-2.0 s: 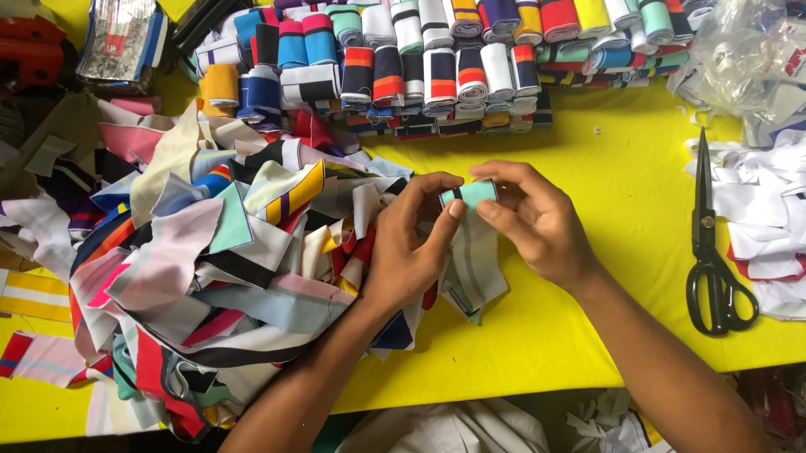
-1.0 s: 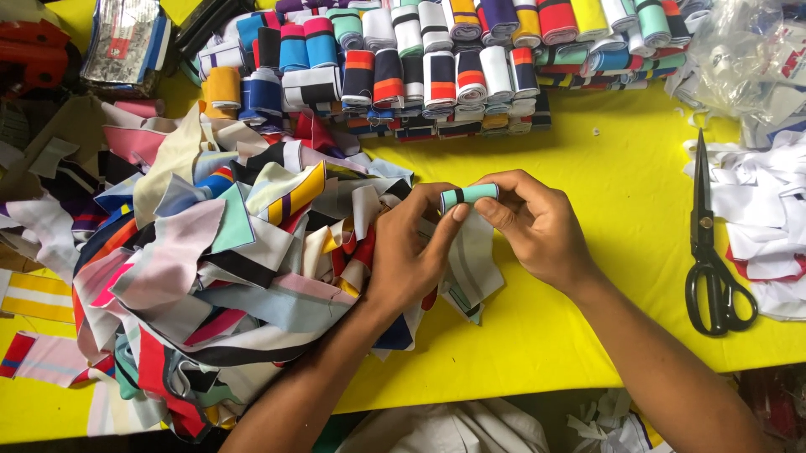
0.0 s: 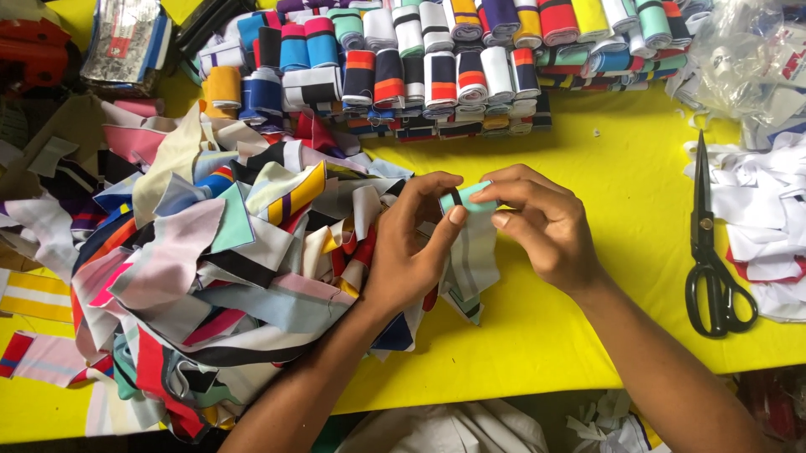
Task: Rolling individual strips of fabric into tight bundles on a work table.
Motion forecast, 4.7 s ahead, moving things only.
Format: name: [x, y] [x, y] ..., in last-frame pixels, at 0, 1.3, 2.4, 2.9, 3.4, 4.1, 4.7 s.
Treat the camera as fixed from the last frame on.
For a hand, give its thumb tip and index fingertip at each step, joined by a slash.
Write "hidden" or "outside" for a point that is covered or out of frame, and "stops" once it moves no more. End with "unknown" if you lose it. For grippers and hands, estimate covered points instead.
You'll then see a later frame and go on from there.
left hand: [456, 207]/[456, 172] [466, 215]/[469, 192] [460, 206]/[462, 189] [460, 210]/[462, 188] [459, 210]/[458, 175] [460, 207]/[459, 183] [459, 207]/[460, 183]
right hand: [498, 210]/[480, 196] [492, 206]/[485, 197] [486, 203]/[473, 192] [492, 204]/[484, 192] [487, 209]/[478, 189] stops

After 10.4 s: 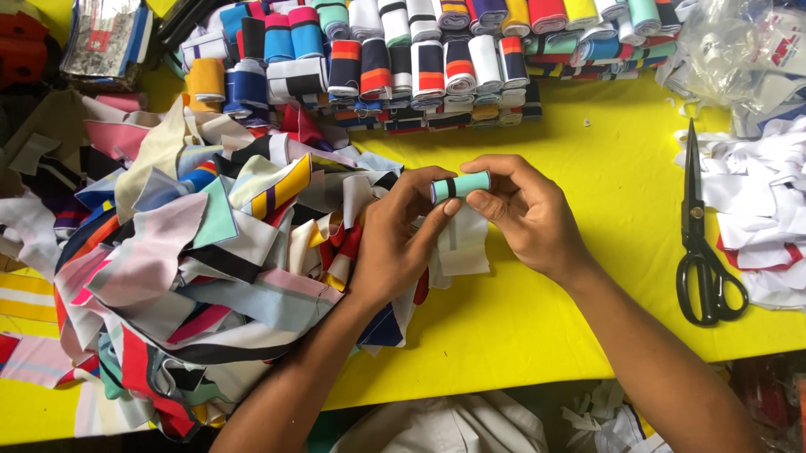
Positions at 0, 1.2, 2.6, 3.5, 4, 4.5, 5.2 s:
left hand: [450, 204]/[451, 174] [451, 201]/[449, 183] [452, 202]/[451, 186] [445, 198]/[438, 163] [452, 198]/[445, 181] [453, 200]/[449, 185] [458, 206]/[451, 168]
right hand: [476, 195]/[468, 172] [468, 201]/[461, 179] [474, 196]/[463, 191] [473, 197]/[464, 174] [474, 195]/[466, 160] [474, 193]/[465, 189] [473, 197]/[464, 171]

